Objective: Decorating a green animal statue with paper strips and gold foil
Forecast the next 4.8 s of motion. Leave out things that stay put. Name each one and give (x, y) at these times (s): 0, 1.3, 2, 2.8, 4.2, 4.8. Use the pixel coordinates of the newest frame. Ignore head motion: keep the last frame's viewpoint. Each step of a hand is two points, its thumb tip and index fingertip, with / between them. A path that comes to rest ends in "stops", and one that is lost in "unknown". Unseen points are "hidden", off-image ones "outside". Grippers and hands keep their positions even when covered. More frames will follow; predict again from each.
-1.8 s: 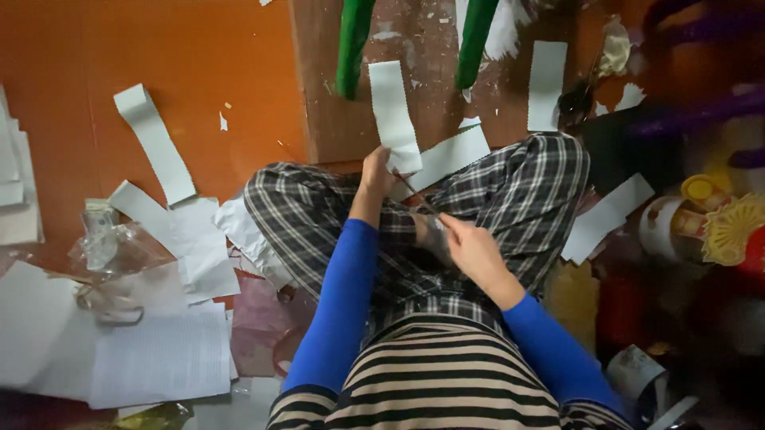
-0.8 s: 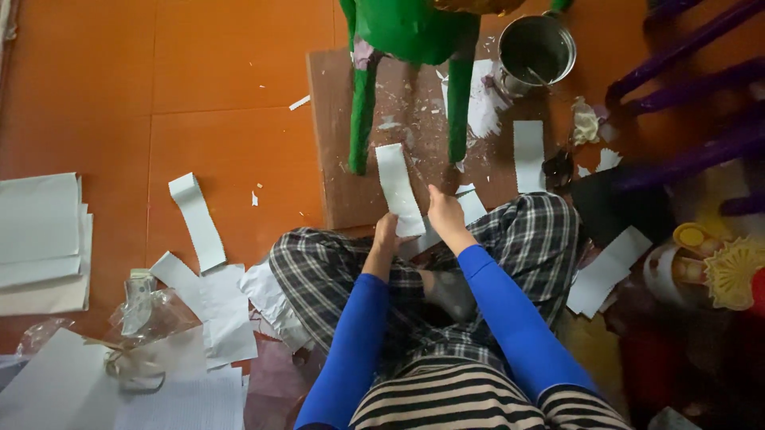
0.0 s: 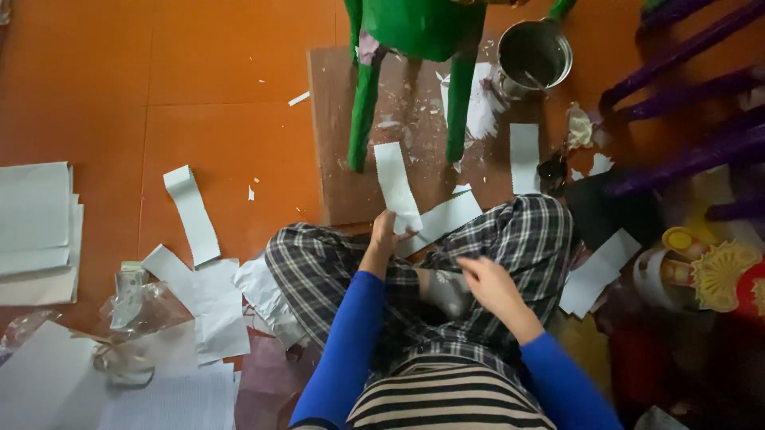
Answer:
green paper strip with white back: (397, 188) (404, 195) (395, 205) (394, 211) (390, 202) (392, 198)
thin glue stick: (433, 246) (536, 97) (524, 139) (525, 123) (521, 100) (521, 100)
left hand: (405, 215)/(400, 211) (430, 237)/(412, 200) (399, 220)/(396, 216) (404, 223)/(401, 217) (394, 216)/(397, 215) (395, 219)/(400, 211)
right hand: (465, 267)/(456, 254) (539, 128)/(553, 102) (480, 179)/(480, 176) (522, 147)/(528, 137) (518, 136)/(515, 136) (486, 172)/(480, 170)

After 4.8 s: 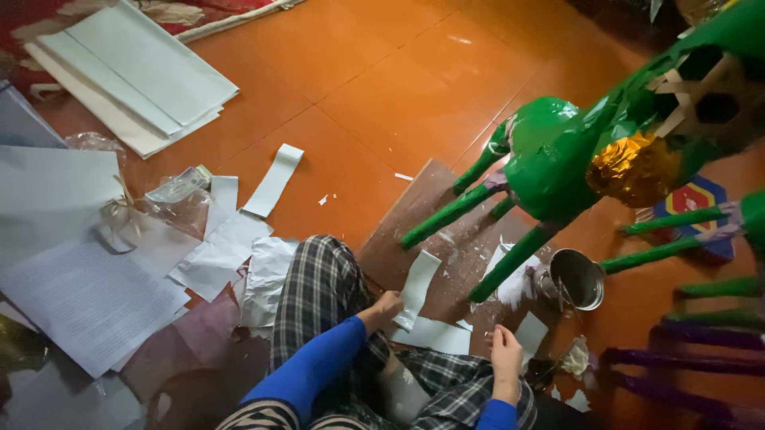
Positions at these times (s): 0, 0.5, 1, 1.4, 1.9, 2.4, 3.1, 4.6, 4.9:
green paper strip with white back: (416, 289) (416, 293) (416, 294) (414, 293) (417, 291) (415, 293) (381, 247) (377, 234) (380, 234)
left hand: (406, 305)/(413, 304) (419, 313)/(421, 295) (406, 309)/(414, 305) (405, 309)/(414, 301) (414, 311)/(416, 302) (413, 308)/(415, 300) (380, 237)/(381, 227) (375, 227)/(376, 218) (378, 226)/(381, 218)
right hand: (499, 328)/(494, 324) (493, 329)/(490, 326) (493, 327)/(489, 325) (490, 327)/(488, 324) (490, 328)/(490, 324) (490, 329)/(489, 325) (491, 327)/(491, 322) (478, 281)/(505, 272) (476, 325)/(479, 321)

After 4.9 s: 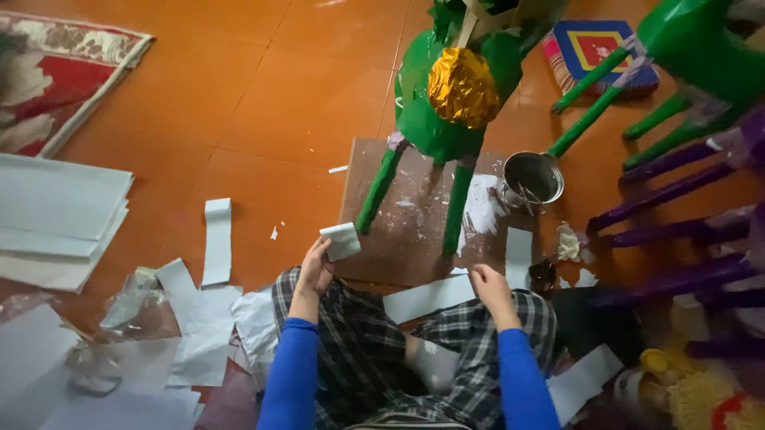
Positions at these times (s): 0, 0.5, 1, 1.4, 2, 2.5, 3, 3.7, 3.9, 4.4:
green paper strip with white back: (341, 241) (386, 271) (409, 290) (459, 221) outside outside outside outside outside (476, 8)
left hand: (334, 236)/(334, 226) (378, 266)/(384, 258) (413, 283)/(407, 248) (377, 208)/(376, 192) outside outside outside outside (411, 7)/outside (357, 107)/(367, 79)
right hand: (471, 273)/(472, 266) (444, 283)/(445, 267) (437, 267)/(432, 265) (543, 204)/(547, 210) outside/(690, 9) outside/(579, 8) outside outside (545, 23)/outside (520, 130)/(509, 109)

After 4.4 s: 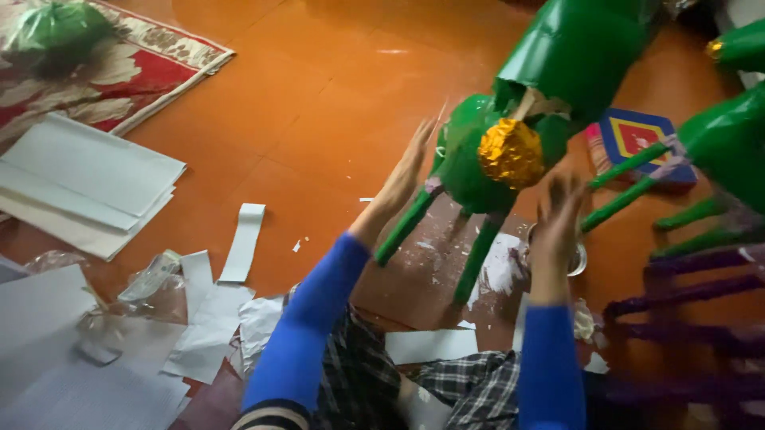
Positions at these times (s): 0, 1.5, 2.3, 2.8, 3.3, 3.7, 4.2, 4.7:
green paper strip with white back: (430, 346) (430, 346) (450, 347) (448, 339) (445, 334) (429, 293) (417, 284) (411, 287)
thin glue stick: hidden hidden (560, 250) (549, 254) (539, 269) (552, 264) (488, 263) (421, 263)
left hand: (422, 147)/(435, 125) (382, 263)/(386, 238) (420, 347)/(407, 334) (415, 336)/(417, 336) (407, 333)/(410, 326) (407, 305)/(402, 301) (407, 295)/(399, 294) (411, 309)/(399, 305)
right hand: (570, 196)/(561, 176) (468, 305)/(485, 307) (544, 270)/(548, 263) (537, 291)/(542, 279) (529, 299)/(526, 292) (541, 304)/(535, 295) (478, 336)/(470, 329) (432, 301)/(427, 289)

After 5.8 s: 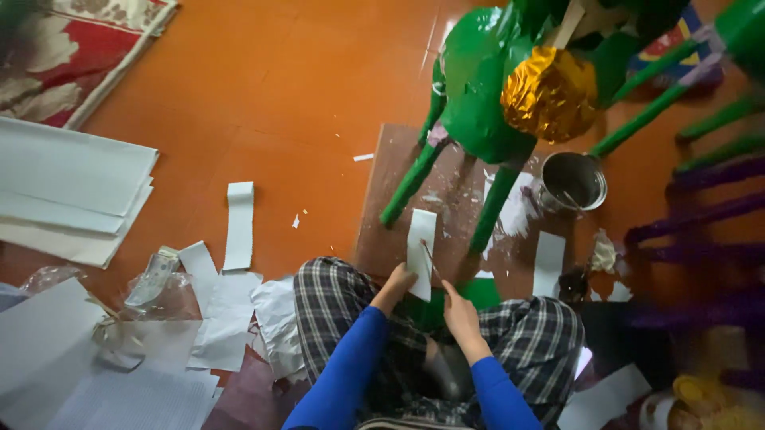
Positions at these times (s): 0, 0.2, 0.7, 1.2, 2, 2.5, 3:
left hand: (426, 271)/(417, 262) (426, 272)/(417, 265) (416, 277)/(417, 277) (415, 274)/(412, 270) (414, 268)/(404, 250) (416, 270)/(412, 253) (417, 271)/(413, 253)

